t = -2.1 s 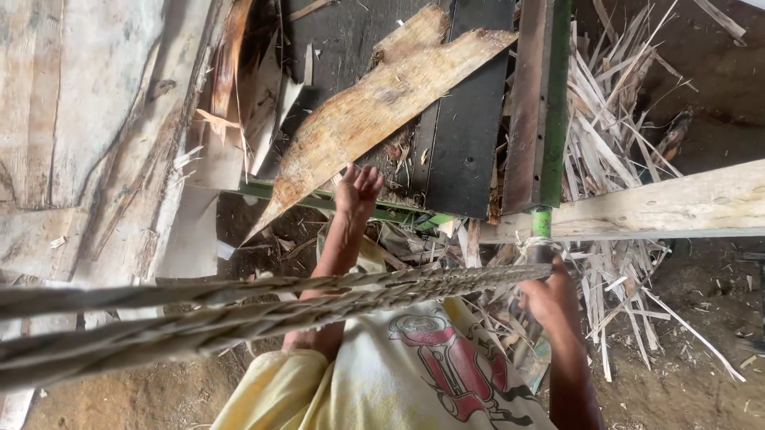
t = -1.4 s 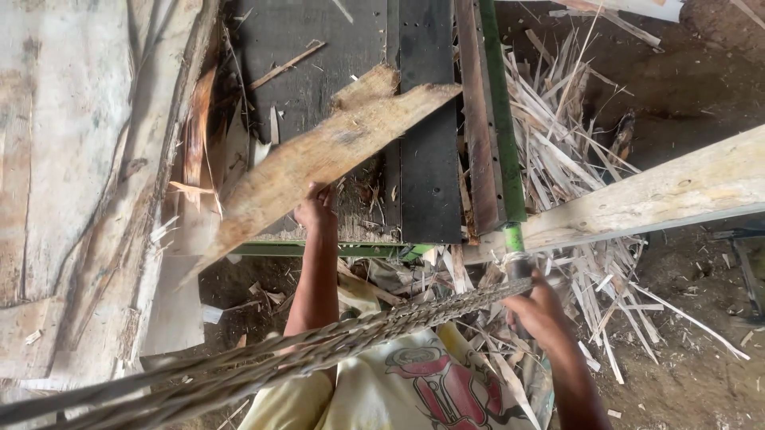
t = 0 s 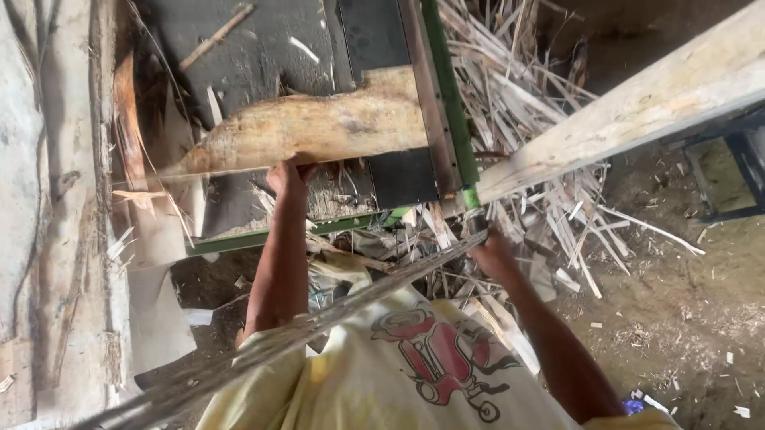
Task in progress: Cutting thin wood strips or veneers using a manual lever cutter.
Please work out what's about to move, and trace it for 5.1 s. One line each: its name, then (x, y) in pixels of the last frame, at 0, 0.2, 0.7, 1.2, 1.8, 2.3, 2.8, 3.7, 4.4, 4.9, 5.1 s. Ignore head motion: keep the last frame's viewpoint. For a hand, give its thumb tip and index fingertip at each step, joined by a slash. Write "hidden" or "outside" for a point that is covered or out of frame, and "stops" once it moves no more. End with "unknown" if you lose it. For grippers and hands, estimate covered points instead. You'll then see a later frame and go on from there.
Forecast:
small wood veneer piece: (311, 129) (295, 132) (296, 129) (294, 126) (345, 122) (366, 108) (383, 88) (384, 93) (330, 113) (347, 158) (331, 153)
green cutter lever with blade: (445, 107) (442, 102) (473, 85) (438, 94) (450, 81) (446, 85) (448, 95) (433, 110) (436, 108) stops
left hand: (289, 152)/(286, 162) (283, 150)/(289, 151) (295, 152)/(285, 150) (288, 150)/(279, 150) (345, 208)/(321, 197) (350, 194)/(340, 169) (360, 157)/(359, 137) (361, 151)/(360, 131) (318, 172)/(313, 162) (268, 209)/(260, 205) (237, 176)/(243, 171)
right hand: (469, 248)/(476, 231) (476, 241)/(483, 222) (522, 222)/(520, 197) (463, 243)/(465, 236) (471, 238)/(479, 226) (475, 243)/(480, 215) (476, 239)/(485, 202) (446, 237)/(462, 219) (465, 238)/(467, 215) (478, 241)/(482, 214) (477, 242)/(484, 209)

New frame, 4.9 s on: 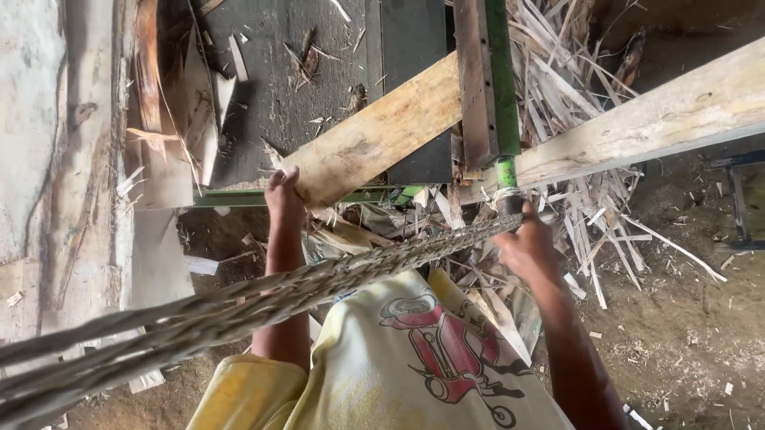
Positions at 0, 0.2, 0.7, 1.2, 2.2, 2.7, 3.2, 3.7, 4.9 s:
small wood veneer piece: (380, 131) (366, 123) (357, 86) (356, 96) (373, 165) (290, 182) outside hidden hidden
green cutter lever with blade: (493, 86) (485, 86) (465, 61) (477, 10) (292, 214) outside stops
left hand: (293, 170)/(285, 166) (267, 132)/(274, 128) (254, 75)/(246, 56) (256, 81)/(255, 67) (319, 221)/(327, 213) (308, 273)/(298, 249) outside (87, 294)/(58, 290) (71, 283)/(51, 282)
right hand: (502, 236)/(510, 209) (500, 236)/(512, 204) (512, 237)/(517, 200) (541, 210)/(543, 189) (480, 240)/(489, 252) (386, 253)/(384, 260) (332, 242)/(336, 240) (261, 257)/(262, 249) (65, 202)/(89, 178)

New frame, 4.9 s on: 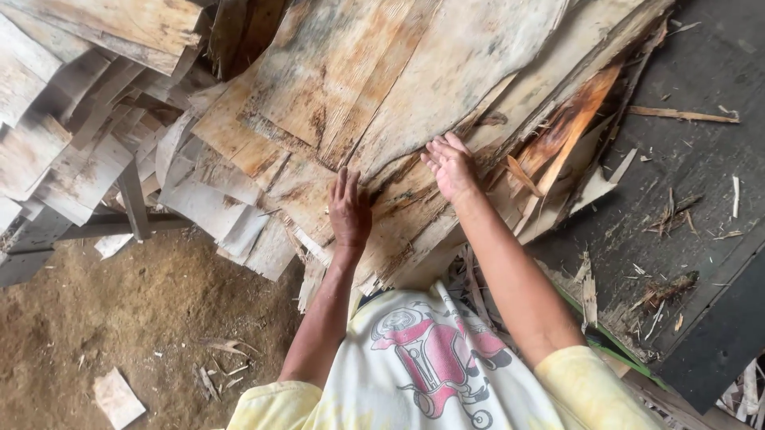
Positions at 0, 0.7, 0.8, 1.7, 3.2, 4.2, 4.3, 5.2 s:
large wood veneer sheet: (406, 66) (437, 21) (451, 18) (482, 48) outside (705, 338) (760, 361) outside
left hand: (362, 187)/(355, 173) (352, 189)/(343, 173) (350, 191)/(336, 173) (347, 208)/(292, 196) (493, 390)/(491, 394) (514, 346)/(512, 341) (531, 367)/(526, 353) (522, 378)/(515, 362)
right hand: (436, 143)/(448, 131) (440, 117)/(455, 119) (443, 115)/(465, 118) (509, 156)/(518, 157) outside outside outside outside

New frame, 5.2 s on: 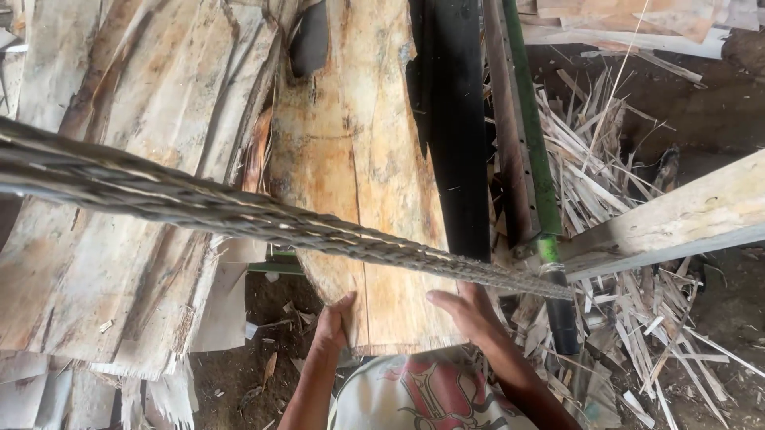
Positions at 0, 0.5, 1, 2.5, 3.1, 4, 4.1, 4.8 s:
large wood veneer sheet: (359, 161) (351, 167) (355, 176) (308, 126) (233, 193) (302, 181) (274, 199) (184, 311)
left hand: (352, 293)/(357, 289) (320, 276)/(333, 280) (332, 297)/(342, 295) (283, 246)/(284, 242) unknown
right hand: (429, 293)/(447, 257) (413, 301)/(409, 299) (443, 309)/(438, 304) (385, 259)/(375, 256) (333, 344)/(328, 336) (358, 304)/(359, 293) (343, 336)/(340, 322) outside

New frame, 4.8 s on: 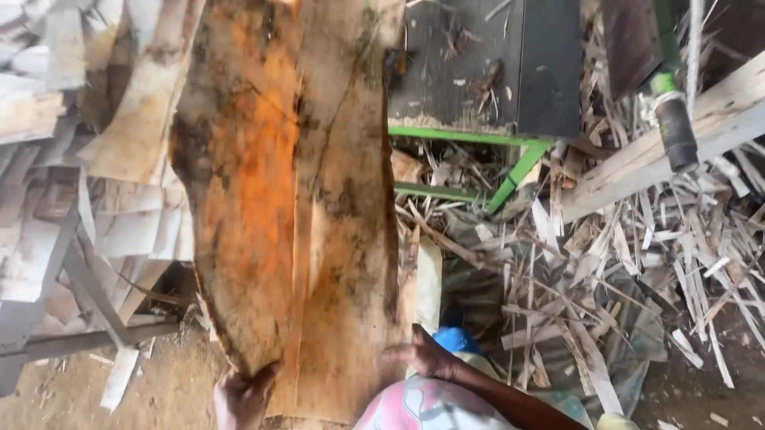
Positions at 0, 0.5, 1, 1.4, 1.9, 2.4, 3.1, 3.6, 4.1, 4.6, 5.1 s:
green cutter lever with blade: (646, 42) (646, 42) (646, 42) (716, 7) outside (719, 18) (692, 36) (684, 48) (691, 33) (699, 19) (719, 3)
large wood veneer sheet: (293, 191) (415, 97) (535, 97) (550, 86) (564, 52) (560, 53) (561, 52) (557, 55) (550, 54) (538, 72) (542, 58)
left hand: (274, 366)/(270, 362) (368, 243)/(369, 237) (482, 242)/(480, 239) (510, 233)/(509, 224) (528, 179)/(522, 169) (533, 171)/(525, 173) (540, 145)/(534, 145) (543, 135)/(536, 134) (533, 138)/(528, 142) (512, 183)/(504, 195) (500, 176)/(495, 181)
right hand: (391, 369)/(385, 353) (483, 251)/(477, 240) (580, 239)/(598, 232) (731, 182)/(704, 181) (720, 177)/(739, 177) (692, 189)/(704, 170) (663, 204)/(680, 189) (658, 208)/(670, 200) (666, 208)/(674, 189) (701, 182)/(678, 181) (604, 206)/(594, 193)

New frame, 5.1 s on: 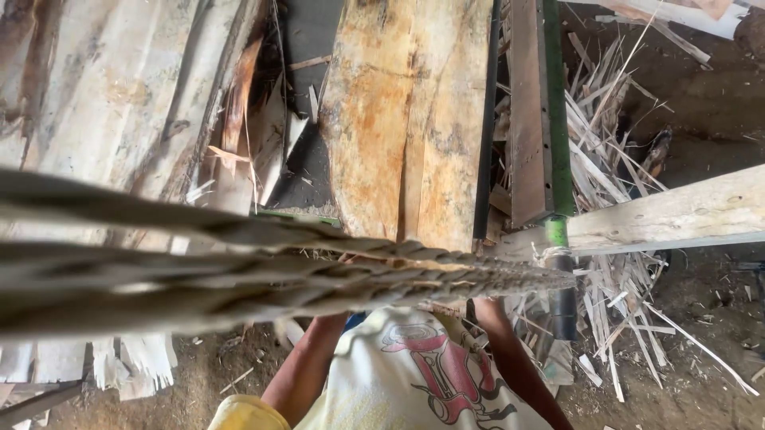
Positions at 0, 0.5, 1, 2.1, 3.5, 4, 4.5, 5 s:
green cutter lever with blade: (545, 119) (545, 119) (545, 119) (547, 150) (553, 133) (549, 133) (536, 137) (513, 144)
large wood veneer sheet: (406, 125) (411, 135) (441, 148) (429, 157) (460, 159) (457, 147) (449, 161) (444, 165)
left hand: (366, 254)/(364, 254) (336, 244)/(348, 243) (316, 228)/(346, 227) (353, 252)/(368, 227) (390, 248)/(405, 225) (405, 239)/(417, 221) (421, 240)/(416, 218) (413, 230)/(412, 216)
right hand: (469, 280)/(461, 263) (463, 252)/(464, 226) (422, 207)/(432, 181) (590, 290)/(557, 271) (550, 286)/(557, 261) (546, 286)/(551, 254) (538, 282)/(542, 261) (501, 289)/(507, 273)

